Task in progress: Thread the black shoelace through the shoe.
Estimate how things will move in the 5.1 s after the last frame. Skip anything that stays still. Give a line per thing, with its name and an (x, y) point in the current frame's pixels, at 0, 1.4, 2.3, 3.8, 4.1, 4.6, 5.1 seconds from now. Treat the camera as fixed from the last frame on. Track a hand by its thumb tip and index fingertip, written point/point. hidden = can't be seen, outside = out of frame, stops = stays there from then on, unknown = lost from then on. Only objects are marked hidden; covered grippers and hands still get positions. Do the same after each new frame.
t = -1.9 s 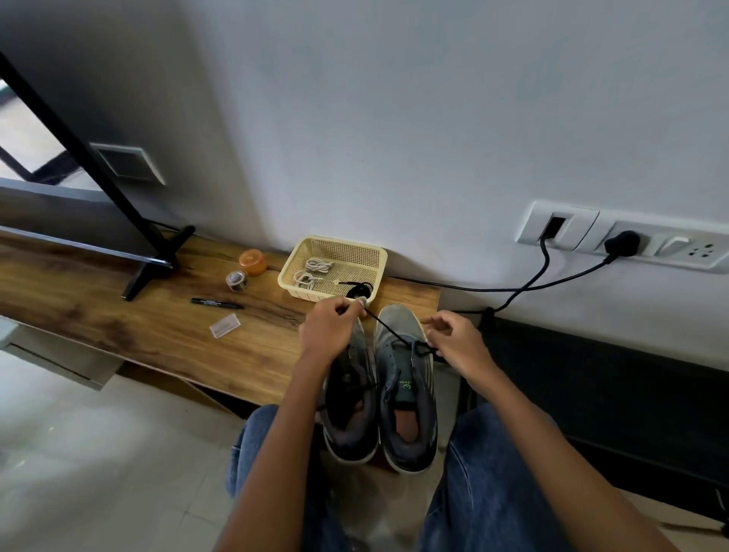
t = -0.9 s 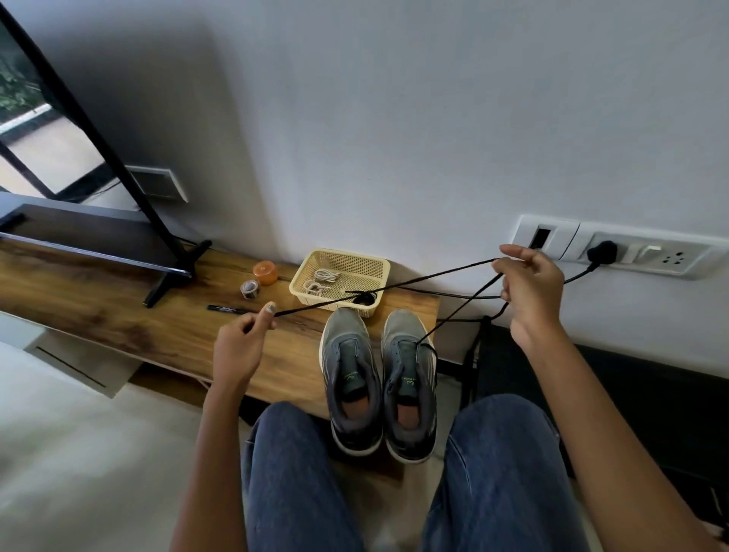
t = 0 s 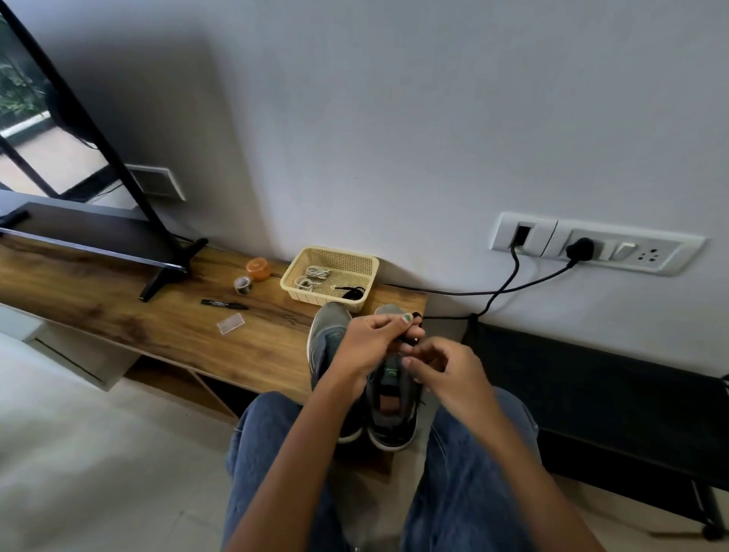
black shoelace: (411, 332) (393, 318) (380, 343) stops
left hand: (409, 318)/(419, 323) (389, 348)/(384, 334) (373, 343)/(378, 340) (373, 346)/(375, 336) (374, 345)/(376, 334) (375, 344)/(376, 333) (366, 338)/(373, 335)
right hand: (400, 358)/(407, 358) (393, 321)/(388, 312) (385, 345)/(383, 344) stops

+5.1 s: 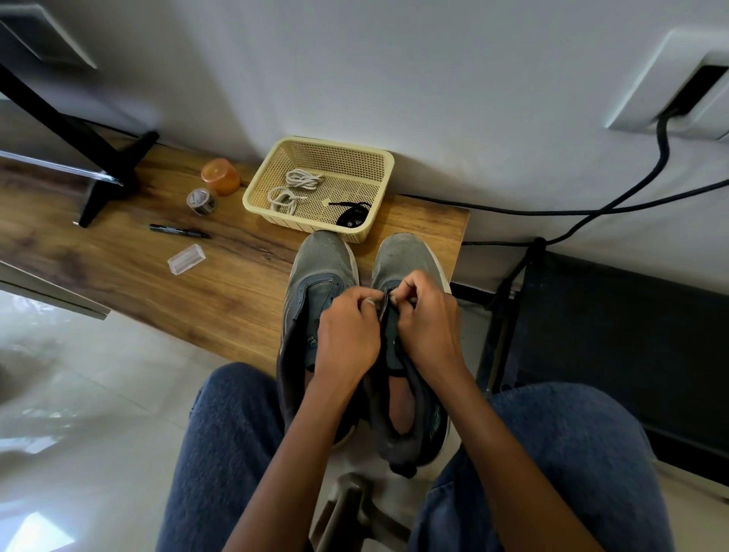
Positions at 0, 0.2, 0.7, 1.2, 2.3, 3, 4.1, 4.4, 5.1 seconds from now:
black shoelace: (387, 297) (387, 294) (388, 290) (370, 282) (361, 278) (382, 286) (405, 292) (409, 291) (402, 289)
grey sneaker: (408, 353) (408, 351) (404, 347) (397, 343) stops
left hand: (364, 296)/(378, 286) (368, 290)/(379, 276) (362, 273)/(367, 274) (308, 256)/(314, 256) (268, 228)/(267, 229) (366, 271)/(362, 272) (388, 300)/(365, 284) (378, 293)/(362, 285) (298, 259)/(325, 271)
right hand: (405, 301)/(397, 298) (406, 301)/(401, 300) (393, 297)/(397, 295) (397, 303)/(398, 293) (395, 302)/(398, 291) (393, 301)/(397, 290) (450, 300)/(437, 281) (443, 300)/(443, 305) (453, 290)/(450, 294)

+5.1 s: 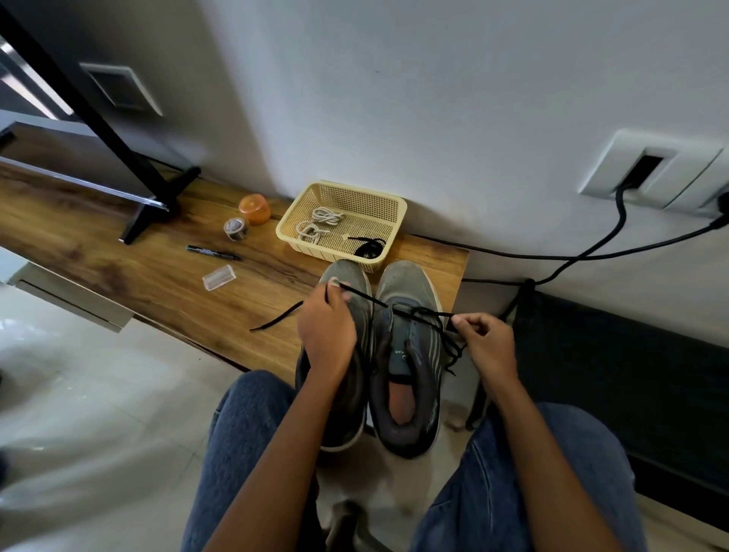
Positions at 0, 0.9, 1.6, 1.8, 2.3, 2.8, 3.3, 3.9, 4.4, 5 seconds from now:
black shoelace: (412, 312) (416, 302) (408, 310) (409, 309) (404, 307) (382, 296) (383, 293) (393, 290) (400, 295) (405, 299)
left hand: (328, 280)/(349, 292) (392, 291)/(400, 280) (332, 257)/(333, 260) (349, 278)/(352, 249) (359, 278)/(361, 281) (312, 271)/(313, 269) (357, 281)/(354, 287) (379, 274)/(371, 288) (357, 275)/(355, 284) (398, 292)/(395, 289)
right hand: (455, 316)/(452, 319) (426, 310)/(432, 305) (418, 331)/(446, 312) (421, 331)/(446, 303) (421, 326)/(438, 298) (421, 330)/(433, 297) (424, 309)/(429, 306) (435, 300)/(436, 306) (443, 303)/(448, 306) (423, 295)/(419, 295)

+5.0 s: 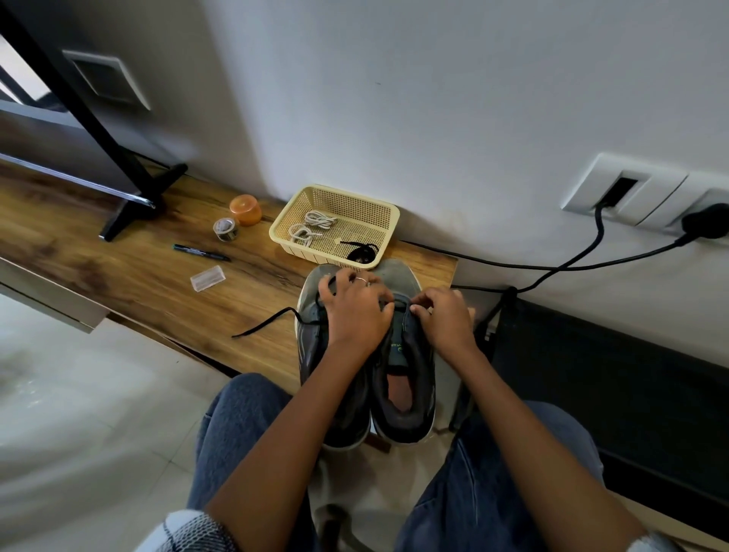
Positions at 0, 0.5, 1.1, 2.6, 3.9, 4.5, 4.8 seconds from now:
black shoelace: (399, 304) (404, 305) (408, 306) (392, 304) (399, 343) (432, 270) (421, 250)
left hand: (393, 297)/(389, 293) (399, 297)/(391, 297) (400, 294)/(393, 293) (365, 288)/(353, 283) outside (491, 126)/(481, 125) (419, 124)/(449, 153)
right hand: (416, 301)/(412, 300) (414, 302)/(417, 304) (416, 304)/(413, 309) (415, 289)/(422, 313) (586, 27)/(562, 92) outside/(497, 41) (547, 80)/(488, 131)

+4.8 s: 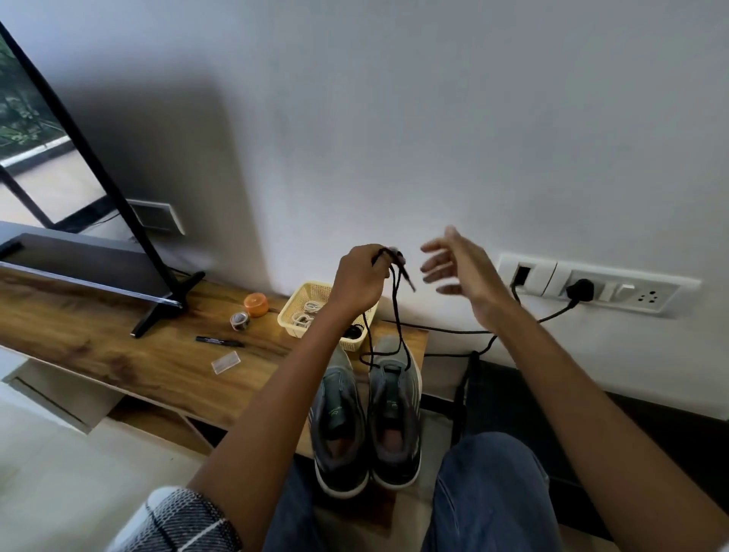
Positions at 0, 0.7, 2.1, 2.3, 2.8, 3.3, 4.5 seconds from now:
black shoelace: (394, 319) (387, 333) (385, 340) (386, 341) (374, 320) (371, 291) (385, 271)
left hand: (385, 250)/(403, 264) (367, 255)/(385, 261) (353, 291)/(367, 299) (353, 286)/(368, 294) (354, 251)/(373, 257) (364, 183)/(371, 205) (326, 181)/(355, 177)
right hand: (443, 231)/(421, 252) (409, 368)/(403, 371) (414, 360)/(413, 362) (417, 359)/(417, 360) (382, 311)/(384, 288) (374, 201)/(370, 205) (393, 180)/(380, 195)

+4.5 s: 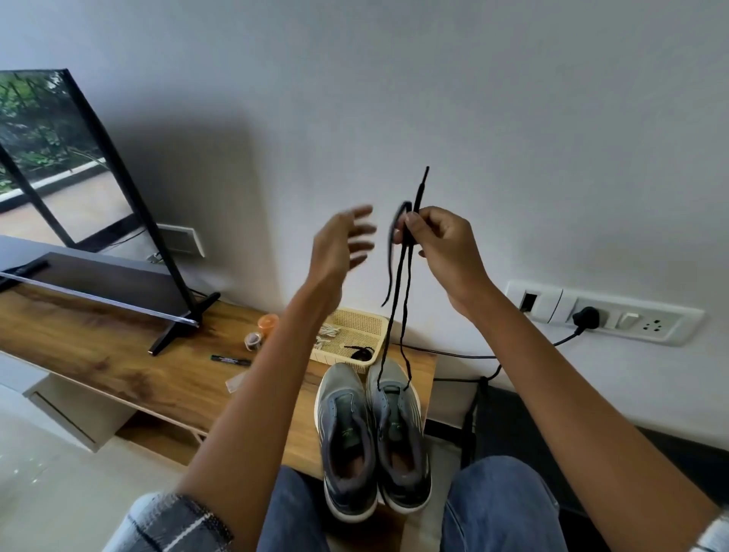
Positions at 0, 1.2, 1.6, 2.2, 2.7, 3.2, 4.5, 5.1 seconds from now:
black shoelace: (402, 296) (373, 391) (371, 393) (375, 391) (375, 391) (386, 390) (392, 379) (391, 375)
left hand: (350, 214)/(375, 210) (373, 413)/(370, 397) (373, 411)/(369, 391) (372, 410)/(369, 392) (372, 409)/(369, 392) (372, 411)/(368, 393) (332, 299)/(339, 297) (337, 299)/(345, 297)
right hand: (410, 215)/(399, 228) (393, 387)/(390, 391) (395, 392)/(396, 395) (404, 389)/(404, 391) (397, 384)/(401, 395) (418, 380)/(414, 390) (428, 377)/(430, 380) (409, 362)/(410, 367)

